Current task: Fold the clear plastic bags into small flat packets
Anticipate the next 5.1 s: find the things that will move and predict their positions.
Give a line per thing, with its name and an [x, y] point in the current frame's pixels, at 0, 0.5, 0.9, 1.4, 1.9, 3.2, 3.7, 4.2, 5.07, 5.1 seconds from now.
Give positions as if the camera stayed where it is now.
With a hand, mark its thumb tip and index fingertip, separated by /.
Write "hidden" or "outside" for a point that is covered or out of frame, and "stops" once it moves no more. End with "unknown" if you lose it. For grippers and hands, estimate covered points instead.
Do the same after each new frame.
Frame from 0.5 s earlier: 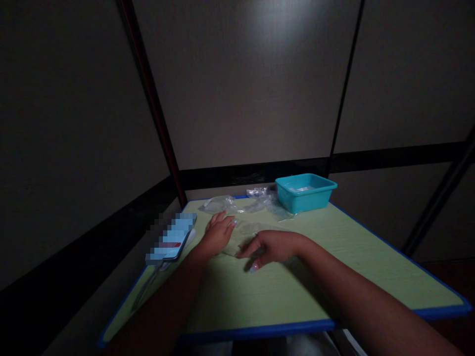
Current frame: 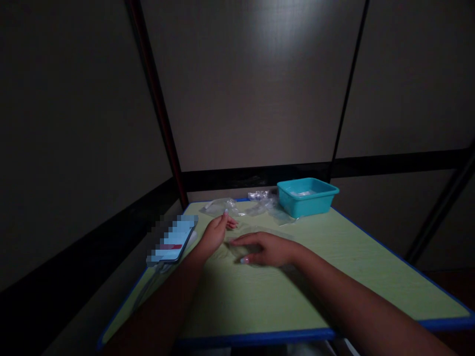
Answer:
left hand: [229, 212]/[236, 224] [235, 233]/[242, 222] [240, 232]/[243, 227] [239, 229]/[242, 227] [244, 233]/[244, 229] [239, 236]/[231, 233] [239, 240]/[233, 225] [238, 238]/[233, 225] [241, 238]/[240, 227] [242, 239]/[241, 228]
right hand: [245, 264]/[230, 243] [247, 251]/[236, 231] [248, 252]/[236, 227] [248, 253]/[236, 226] [248, 245]/[241, 231] [261, 226]/[261, 226] [253, 264]/[246, 230] [256, 264]/[249, 228] [259, 267]/[250, 231] [260, 266]/[250, 230]

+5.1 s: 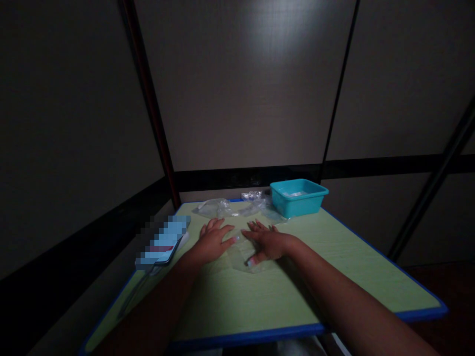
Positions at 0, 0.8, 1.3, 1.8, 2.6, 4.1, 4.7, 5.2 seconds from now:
left hand: [235, 239]/[234, 228] [240, 258]/[241, 234] [240, 259]/[240, 235] [240, 258]/[240, 236] [239, 249]/[239, 230] [232, 237]/[236, 227] [228, 235]/[234, 226] [234, 233]/[238, 225]

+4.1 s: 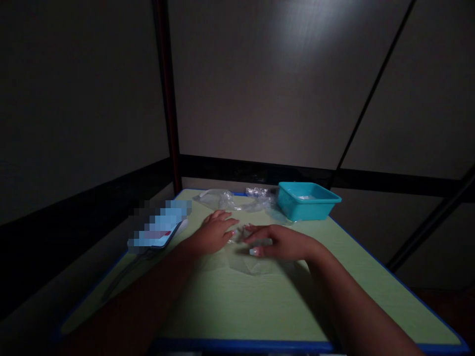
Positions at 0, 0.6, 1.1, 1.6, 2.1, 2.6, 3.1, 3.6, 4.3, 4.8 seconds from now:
clear plastic bag: [242, 250] [237, 249] [240, 247] [250, 243] [249, 236] [249, 236] [250, 235] [250, 236] [252, 242] [252, 240]
left hand: [234, 232]/[239, 222] [230, 229]/[237, 220] [237, 228]/[242, 220] [246, 246]/[250, 238] [243, 233]/[238, 241] [238, 227]/[237, 227] [237, 241]/[233, 234] [234, 239]/[227, 236] [237, 243]/[229, 239] [239, 230]/[238, 226]
right hand: [255, 256]/[243, 244] [265, 323]/[239, 284] [263, 305]/[237, 275] unknown

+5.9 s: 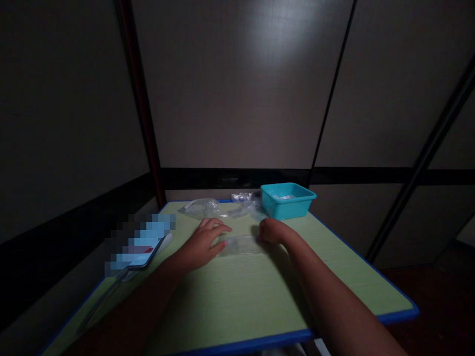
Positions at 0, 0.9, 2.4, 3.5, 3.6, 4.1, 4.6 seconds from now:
left hand: [224, 242]/[230, 231] [228, 256]/[237, 249] [225, 248]/[230, 222] [222, 237]/[215, 223] [217, 230]/[212, 217] [225, 243]/[223, 234] [230, 259]/[230, 236]
right hand: [261, 240]/[262, 238] [273, 236]/[265, 234] [247, 237]/[255, 248] [247, 238]/[255, 241] [247, 238]/[255, 241] [247, 239]/[255, 241] [237, 231]/[235, 219]

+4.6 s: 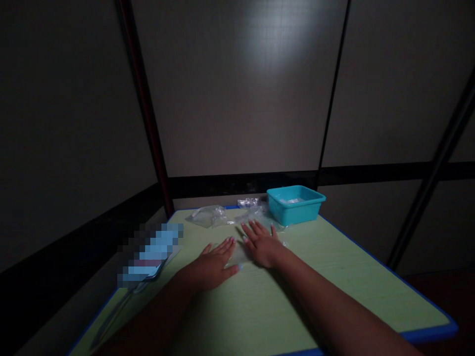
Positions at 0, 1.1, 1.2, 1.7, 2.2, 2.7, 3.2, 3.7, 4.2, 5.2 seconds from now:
clear plastic bag: [240, 254] [249, 253] [249, 253] [254, 252] [254, 252] [241, 253] [243, 255] [247, 255] stops
left hand: [239, 268]/[238, 243] [246, 287]/[254, 261] [246, 286]/[254, 261] [247, 282]/[256, 259] [246, 283]/[256, 264] [236, 247]/[239, 233] [238, 244]/[240, 234] [244, 289]/[251, 254] [273, 279]/[263, 255] [266, 286]/[254, 254]
right hand: [245, 237]/[242, 225] [257, 237]/[256, 224] [258, 237]/[258, 224] [269, 216]/[269, 232] [276, 231]/[283, 241] [241, 236]/[237, 225] [236, 248]/[234, 232] [248, 233]/[246, 220] [254, 240]/[253, 225] [251, 240]/[251, 228]

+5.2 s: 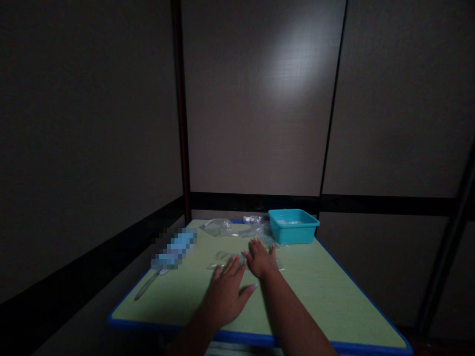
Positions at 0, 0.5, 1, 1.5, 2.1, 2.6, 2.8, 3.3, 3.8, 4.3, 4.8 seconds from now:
left hand: [251, 286]/[247, 262] [254, 260]/[248, 253] [228, 261]/[213, 251] [238, 265]/[224, 252] [244, 270]/[241, 255] [238, 264]/[229, 251] [242, 268]/[239, 252] [241, 266]/[236, 252] [236, 266]/[234, 252] [235, 263]/[233, 252] unknown
right hand: [248, 252]/[250, 242] [248, 255]/[247, 243] [248, 252]/[247, 242] [252, 251]/[254, 242] [250, 252]/[251, 241] [248, 252]/[251, 241] [248, 253]/[251, 241] [257, 245]/[261, 234] [254, 254]/[258, 238] [237, 259]/[237, 247] [253, 257]/[254, 246]

